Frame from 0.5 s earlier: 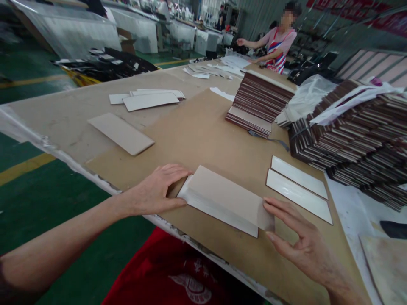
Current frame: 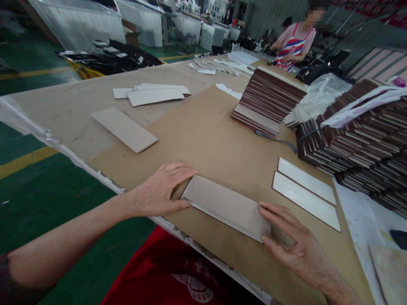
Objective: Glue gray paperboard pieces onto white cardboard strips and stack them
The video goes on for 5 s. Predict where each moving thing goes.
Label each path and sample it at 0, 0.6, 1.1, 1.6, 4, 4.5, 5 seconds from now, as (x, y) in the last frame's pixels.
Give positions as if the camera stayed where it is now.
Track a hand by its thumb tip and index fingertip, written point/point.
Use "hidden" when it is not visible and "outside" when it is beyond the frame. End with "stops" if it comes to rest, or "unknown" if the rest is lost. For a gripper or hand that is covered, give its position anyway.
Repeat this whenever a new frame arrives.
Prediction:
gray paperboard piece: (226, 206) (224, 205) (224, 206) (220, 204) hidden hidden (252, 173)
white cardboard strip: (221, 214) (221, 214) (221, 214) (221, 214) hidden hidden (255, 176)
left hand: (189, 202)/(199, 173) (189, 199)/(199, 174) (190, 200)/(200, 177) (188, 199)/(197, 181) unknown
right hand: (267, 232)/(259, 211) (263, 231)/(255, 209) (263, 230)/(253, 210) (259, 236)/(251, 212) unknown

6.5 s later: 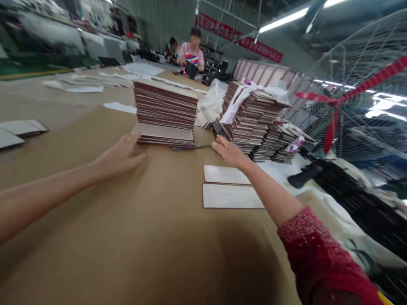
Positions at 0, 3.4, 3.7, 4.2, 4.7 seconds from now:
gray paperboard piece: hidden outside (173, 270) outside outside
white cardboard strip: (232, 197) hidden outside outside outside
left hand: (149, 151)/(143, 137) outside/(4, 298) outside/(44, 259) outside/(51, 274) outside/(50, 282)
right hand: (213, 143)/(217, 137) (215, 284)/(207, 252) (229, 270)/(222, 237) (198, 296)/(175, 275) (193, 294)/(169, 274)

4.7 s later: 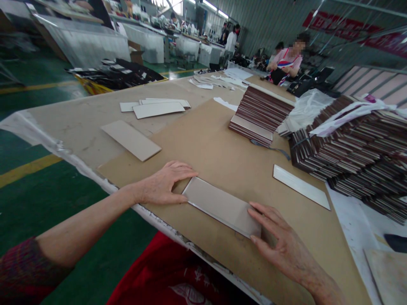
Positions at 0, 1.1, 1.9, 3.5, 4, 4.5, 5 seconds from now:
gray paperboard piece: (222, 206) (222, 205) (222, 204) (215, 232) (247, 204) (260, 122) (255, 124)
white cardboard strip: (219, 213) (219, 213) (219, 207) (210, 235) (233, 206) hidden hidden
left hand: (188, 201)/(200, 175) (186, 199)/(196, 183) unknown
right hand: (257, 232)/(246, 210) (251, 235)/(242, 213) (220, 239)/(225, 209) (231, 295)/(240, 245) (278, 225)/(268, 221) (274, 135)/(270, 134) (271, 139)/(267, 137)

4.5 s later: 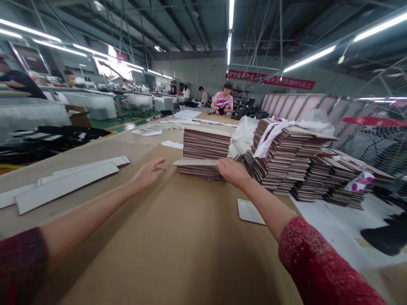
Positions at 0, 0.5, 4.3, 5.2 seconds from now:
left hand: (167, 169)/(166, 159) (182, 168)/(181, 161) outside/(15, 260) outside

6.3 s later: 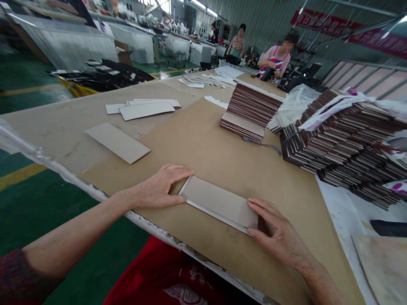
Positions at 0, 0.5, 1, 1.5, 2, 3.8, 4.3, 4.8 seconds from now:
gray paperboard piece: (220, 202) (219, 203) (217, 203) (214, 202) (213, 202) hidden hidden (237, 163)
white cardboard strip: (216, 212) (216, 212) (216, 212) (216, 212) (216, 212) hidden hidden (243, 166)
left hand: (187, 200)/(196, 174) (187, 197)/(197, 176) (186, 196)/(196, 181) (186, 195)/(192, 180) (185, 196)/(192, 181) unknown
right hand: (252, 227)/(247, 204) (250, 228)/(244, 205) (249, 228)/(243, 205) (245, 233)/(242, 207) (246, 233)/(242, 210) unknown

